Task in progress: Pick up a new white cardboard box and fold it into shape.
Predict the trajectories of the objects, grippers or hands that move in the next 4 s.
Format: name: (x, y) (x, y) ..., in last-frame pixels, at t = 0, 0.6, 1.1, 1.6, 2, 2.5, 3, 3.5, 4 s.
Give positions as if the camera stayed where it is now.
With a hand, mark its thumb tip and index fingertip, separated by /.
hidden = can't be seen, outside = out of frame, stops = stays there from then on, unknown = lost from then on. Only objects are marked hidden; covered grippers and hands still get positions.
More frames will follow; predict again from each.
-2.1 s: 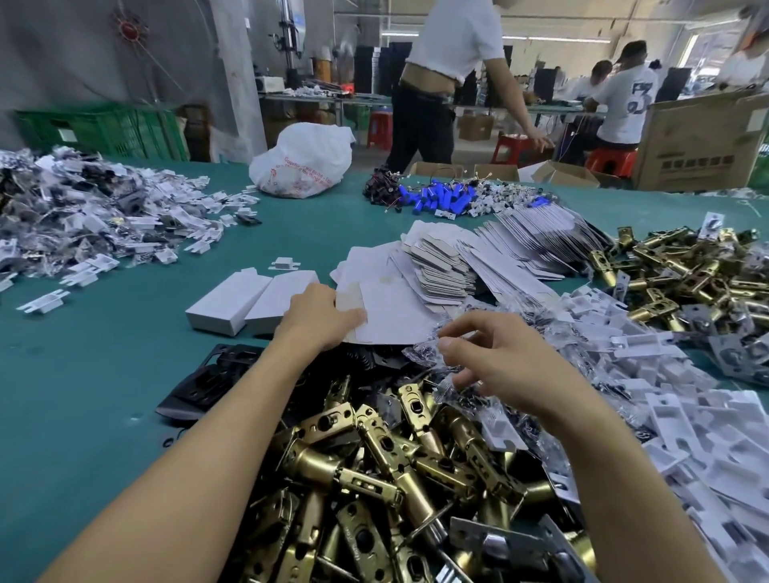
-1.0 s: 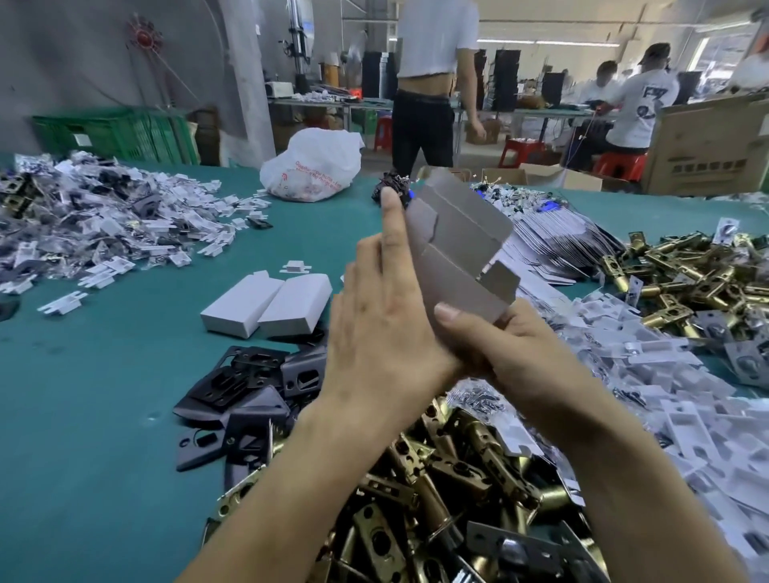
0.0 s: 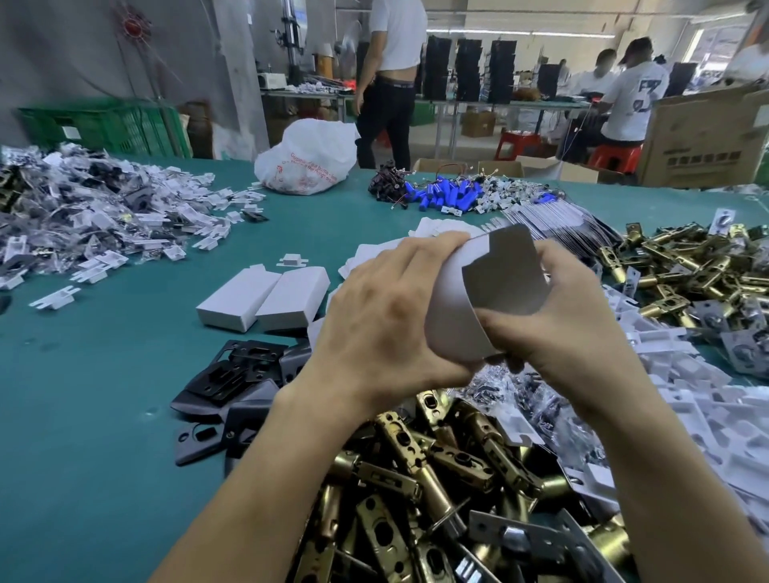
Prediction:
white cardboard box: (478, 295) (461, 241) (464, 236) (466, 315) (457, 325) (461, 326) (476, 334) (477, 343) (477, 344)
left hand: (486, 366)/(461, 234) (504, 288)/(423, 176) (506, 272)/(440, 199) (481, 270)/(468, 237) (463, 271)/(448, 243) (466, 320)/(454, 248) (471, 317)/(456, 246) (476, 314)/(448, 234) (474, 306)/(467, 230)
right hand: (461, 314)/(492, 267) (498, 238)/(516, 234) (462, 259)/(456, 246) (498, 247)/(479, 224) (468, 326)/(460, 267) (477, 303)/(471, 254) (528, 240)/(543, 173) (504, 260)/(510, 233) (510, 261)/(506, 245)

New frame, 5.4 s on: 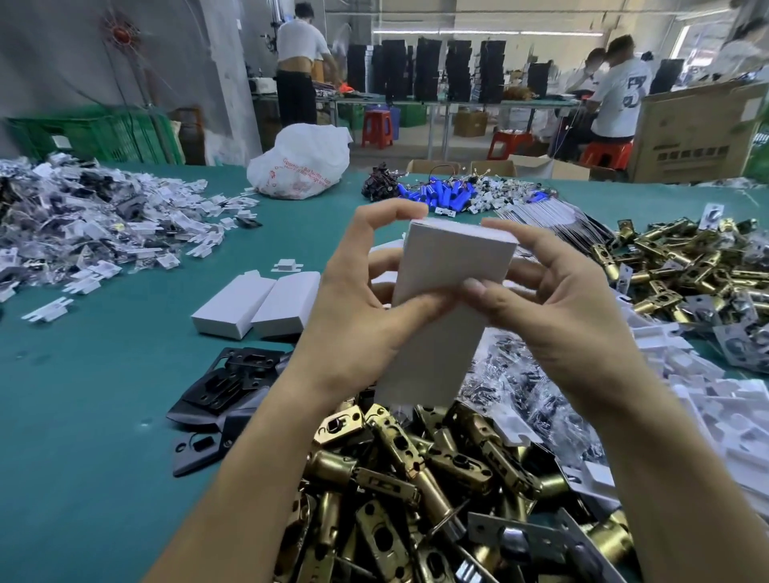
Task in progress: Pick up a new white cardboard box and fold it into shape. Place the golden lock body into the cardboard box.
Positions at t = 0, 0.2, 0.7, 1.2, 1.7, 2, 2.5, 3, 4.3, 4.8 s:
white cardboard box: (442, 313) (470, 263) (398, 287) (372, 284) (382, 287) (403, 303) (435, 337) (448, 357) (411, 292) (425, 301)
golden lock body: (490, 451) (490, 451) (490, 451) (490, 451) (490, 431) (496, 382) (572, 256) (504, 282) hidden hidden
left hand: (455, 295)/(424, 215) (447, 292)/(418, 213) (407, 284)/(422, 274) (415, 276)/(394, 262) (414, 262)/(410, 262) (438, 341)/(438, 290) (440, 400)/(464, 341) (443, 418)/(476, 364) (432, 321)/(444, 291) (442, 330)/(456, 306)
right hand: (473, 291)/(477, 230) (467, 304)/(489, 246) (432, 377)/(415, 304) (476, 451)/(460, 386) (490, 445)/(468, 386) (473, 368)/(469, 349) (621, 195)/(633, 168) (534, 233)/(540, 183) (582, 313)/(572, 291) (593, 344)/(576, 318)

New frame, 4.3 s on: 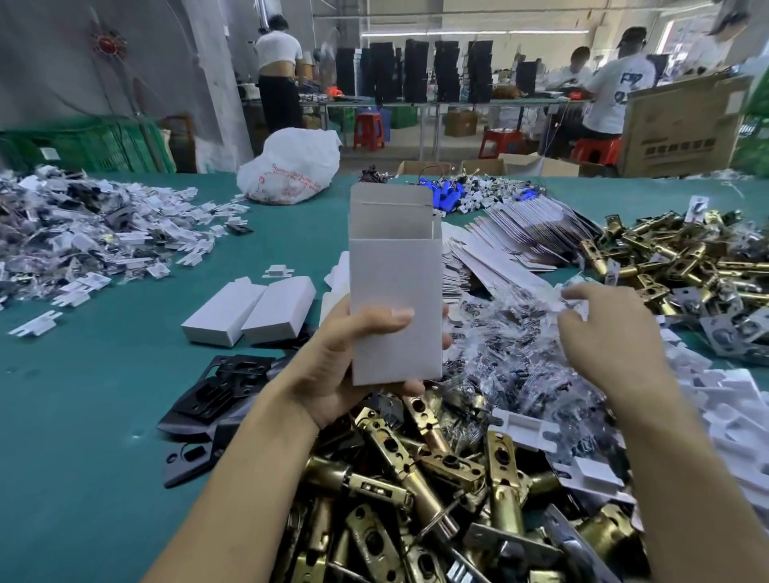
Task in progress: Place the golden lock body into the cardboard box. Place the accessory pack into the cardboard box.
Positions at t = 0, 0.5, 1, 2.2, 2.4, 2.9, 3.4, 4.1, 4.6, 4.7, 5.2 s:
white cardboard box: (396, 295) (410, 302) (428, 318) (419, 328) (428, 329) (433, 325) (388, 296) (426, 288) (465, 275) (462, 276) (457, 282)
white plastic accessory piece: hidden hidden (553, 281) (444, 259) (457, 284) (469, 265) hidden hidden hidden hidden hidden
left hand: (417, 323)/(431, 292) (426, 331)/(442, 306) (432, 351)/(450, 315) (447, 439)/(455, 353) (466, 417)/(466, 313) (468, 409)/(472, 323) (429, 309)/(418, 308) (434, 303)/(439, 294) (306, 353)/(299, 346) (325, 380)/(304, 357) (321, 387)/(302, 367)
right hand: (570, 309)/(559, 288) (582, 340)/(565, 314) (524, 279)/(540, 277) (465, 261)/(442, 250) (482, 282)/(454, 272) (483, 276)/(457, 280) (510, 315)/(482, 312) (427, 335)/(411, 309) (460, 327)/(450, 298) (457, 332)/(446, 301) (450, 334)/(444, 303)

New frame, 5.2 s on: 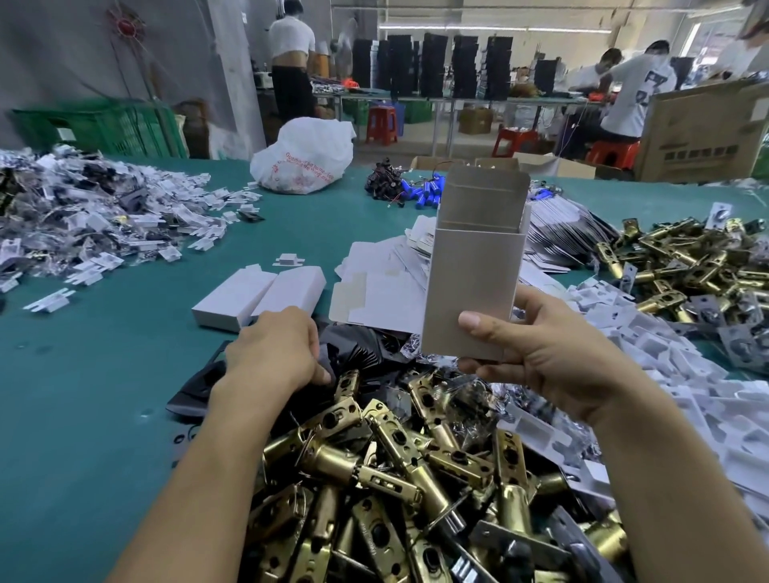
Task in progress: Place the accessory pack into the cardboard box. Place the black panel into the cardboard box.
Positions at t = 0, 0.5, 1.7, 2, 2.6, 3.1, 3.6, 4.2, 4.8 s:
white cardboard box: (475, 276) (471, 280) (459, 301) (436, 316) (428, 315) (421, 311) (428, 315) (429, 312) (443, 316)
black strike plate: hidden hidden (365, 267) (398, 228) (426, 253) (421, 257) (433, 270) (431, 261) (451, 271)
left hand: (329, 376)/(311, 355) (326, 375)/(312, 354) (365, 259)/(375, 255) (386, 221)/(397, 201) (408, 236)/(413, 224) (405, 238)/(411, 234) (419, 248)/(421, 246) (415, 239)/(415, 236) (433, 256)/(429, 249)
right hand: (466, 328)/(459, 297) (464, 330)/(456, 299) (457, 348)/(451, 314) (445, 364)/(434, 327) (430, 359)/(419, 323) (425, 359)/(419, 316) (426, 364)/(423, 316) (427, 362)/(414, 318) (425, 359)/(414, 322)

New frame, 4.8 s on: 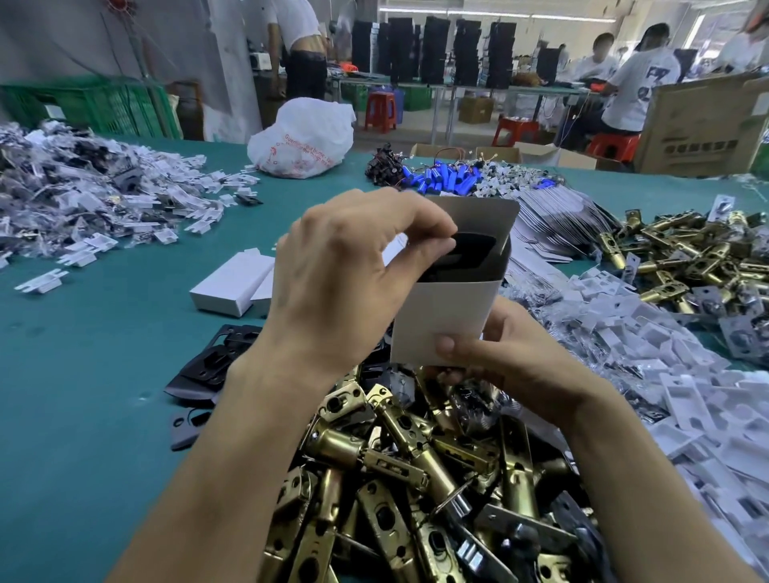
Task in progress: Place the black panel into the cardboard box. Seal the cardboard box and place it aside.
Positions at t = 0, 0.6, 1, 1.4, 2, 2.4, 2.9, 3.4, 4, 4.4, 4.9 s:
white cardboard box: (451, 301) (448, 301) (430, 296) (436, 284) (419, 259) (417, 269) (425, 289) (446, 301) (452, 306) (448, 312) (441, 296)
black strike plate: (463, 252) (472, 243) (440, 257) hidden hidden hidden hidden hidden hidden hidden hidden
left hand: (445, 236)/(440, 230) (446, 220)/(446, 216) (429, 240)/(430, 233) (419, 215)/(421, 213) (441, 283)/(424, 258) (439, 293)/(425, 266) (444, 318)/(431, 289) (453, 342)/(451, 310) (457, 345)/(462, 315) (450, 352)/(460, 318) (457, 315)/(463, 305)
right hand: (433, 343)/(420, 306) (426, 350)/(408, 307) (420, 343)/(415, 298) (427, 331)/(417, 290) (505, 315)/(487, 279) (497, 347)/(498, 323) (452, 355)/(459, 342) (516, 215)/(516, 207) (474, 243)/(460, 284) (454, 298)/(443, 263) (478, 259)/(490, 217)

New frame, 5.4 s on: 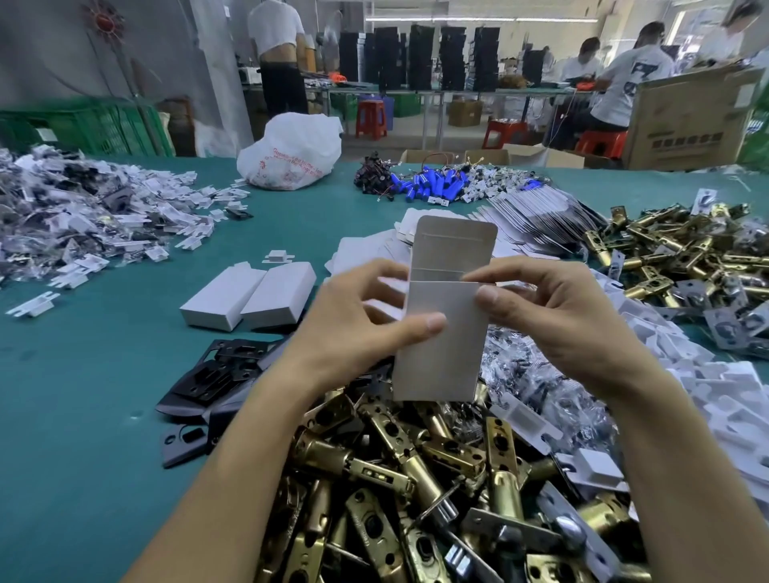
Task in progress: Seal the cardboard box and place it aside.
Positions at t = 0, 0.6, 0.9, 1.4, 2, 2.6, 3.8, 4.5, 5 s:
white cardboard box: (442, 325) (443, 333) (441, 340) (442, 338) (433, 336) (434, 338) (442, 344) (463, 324) (458, 321)
left hand: (443, 321)/(424, 278) (448, 309)/(432, 280) (445, 309)/(430, 271) (449, 311)/(419, 247) (409, 259)/(415, 257) (405, 259)/(418, 255) (450, 339)/(436, 256) (496, 374)/(441, 304) (491, 372)/(446, 266)
right hand: (479, 295)/(465, 283) (474, 286)/(489, 237) (477, 266)/(467, 275) (461, 282)/(461, 267) (463, 273)/(442, 253) (455, 282)/(473, 280) (430, 269)/(438, 265) (447, 265)/(456, 271) (448, 267)/(446, 275)

